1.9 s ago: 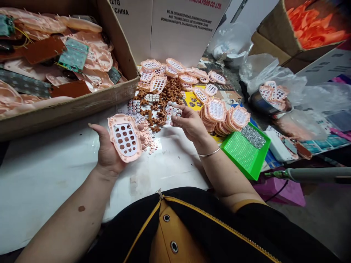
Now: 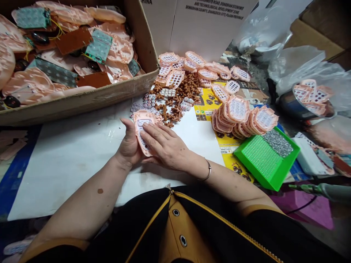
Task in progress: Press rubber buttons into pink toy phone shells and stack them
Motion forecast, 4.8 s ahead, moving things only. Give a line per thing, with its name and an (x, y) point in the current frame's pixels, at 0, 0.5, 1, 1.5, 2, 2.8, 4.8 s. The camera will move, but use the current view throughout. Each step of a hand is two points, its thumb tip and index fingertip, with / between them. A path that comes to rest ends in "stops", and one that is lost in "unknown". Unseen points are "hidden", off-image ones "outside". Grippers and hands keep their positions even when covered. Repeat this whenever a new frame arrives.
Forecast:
pink toy phone shell: (145, 132) (147, 134) (144, 128) (129, 119) (128, 117) (138, 123) hidden
white rubber keypad: (145, 131) (146, 132) (144, 126) (128, 117) (127, 116) (138, 122) hidden
left hand: (120, 115)/(154, 114) (121, 114)/(154, 116) (131, 115)/(149, 113) (104, 102)/(131, 97) (100, 101)/(128, 94) (119, 115)/(139, 99) unknown
right hand: (143, 162)/(139, 135) (143, 159)/(140, 132) (146, 155)/(136, 137) (155, 107)/(159, 110) (164, 120)/(163, 119) (158, 133)/(153, 131) unknown

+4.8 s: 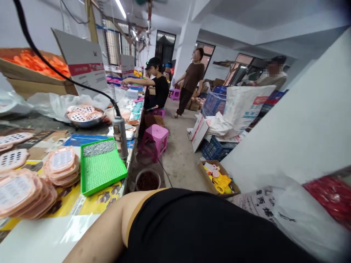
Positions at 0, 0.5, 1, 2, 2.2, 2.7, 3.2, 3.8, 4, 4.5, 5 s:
pink toy phone shell: hidden hidden hidden hidden hidden hidden hidden hidden outside (11, 241) (13, 241)

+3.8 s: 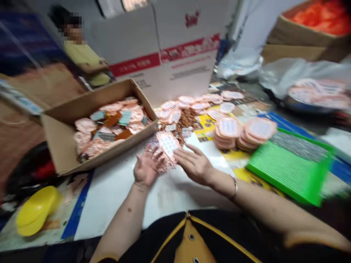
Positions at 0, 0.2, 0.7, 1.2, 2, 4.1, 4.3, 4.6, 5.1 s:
pink toy phone shell: (168, 146) (195, 145) (207, 143) stops
pink toy phone shell: (175, 119) (175, 119) (175, 119) hidden hidden hidden hidden (150, 156) (148, 156)
white rubber keypad: (168, 145) (195, 144) (207, 142) stops
right hand: (182, 165)/(172, 161) (200, 159)/(195, 155) (205, 152)/(205, 151) (176, 125)/(174, 122) (182, 118)/(181, 119) unknown

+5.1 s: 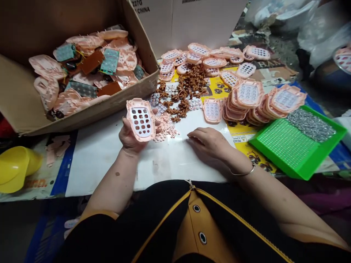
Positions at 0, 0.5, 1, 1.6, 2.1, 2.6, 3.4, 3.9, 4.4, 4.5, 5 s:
pink toy phone shell: (141, 120) (143, 119) (144, 119) (144, 118) (154, 123) (153, 124) (154, 124) (150, 121) (150, 124) (149, 123) (141, 119)
small pink button: hidden hidden (175, 135) (189, 147) (165, 132) (158, 138) hidden hidden hidden hidden hidden
left hand: (125, 114)/(143, 102) (131, 118)/(144, 102) (133, 117)/(145, 103) (131, 111)/(140, 97) (144, 126)/(154, 105) (144, 127)/(153, 109) (146, 127)/(159, 110) (142, 124)/(147, 101) (141, 127)/(150, 109) (140, 126)/(149, 107) (130, 116)/(132, 99)
right hand: (192, 138)/(188, 138) (183, 133)/(183, 133) (178, 135)/(178, 134) (195, 148)/(189, 148) (172, 132)/(165, 132) (165, 137)/(158, 137) (161, 152)/(158, 140) (191, 80)/(190, 78) (206, 57)/(209, 60) (208, 57)/(210, 60) (201, 85)/(197, 91)

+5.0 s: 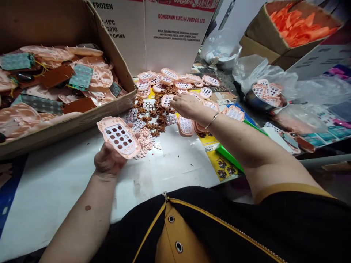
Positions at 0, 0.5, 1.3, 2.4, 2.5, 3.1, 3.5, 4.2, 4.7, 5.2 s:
pink toy phone shell: (119, 138) (118, 137) (122, 139) (123, 139) (120, 138) (127, 140) (128, 140) (126, 140) (130, 136) (186, 126)
white rubber keypad: (172, 119) (171, 121) (168, 126) (156, 163) (155, 161) (139, 143) (129, 137) (126, 139) (130, 136) (186, 125)
left hand: (107, 136)/(108, 117) (107, 144)/(111, 116) (113, 145)/(118, 119) (113, 144)/(121, 120) (113, 142)/(122, 120) (119, 146)/(132, 127) (125, 148)/(134, 128) (115, 143)/(119, 119) (132, 143)/(129, 122) (143, 148)/(143, 128)
right hand: (175, 105)/(172, 109) (172, 123)/(173, 124) (175, 132)/(169, 132) (169, 166)/(159, 169) (167, 166)/(158, 168) (150, 152)/(142, 147) (139, 151)/(130, 146) (169, 115)/(161, 105) (135, 159)/(135, 129) (184, 135)/(188, 122)

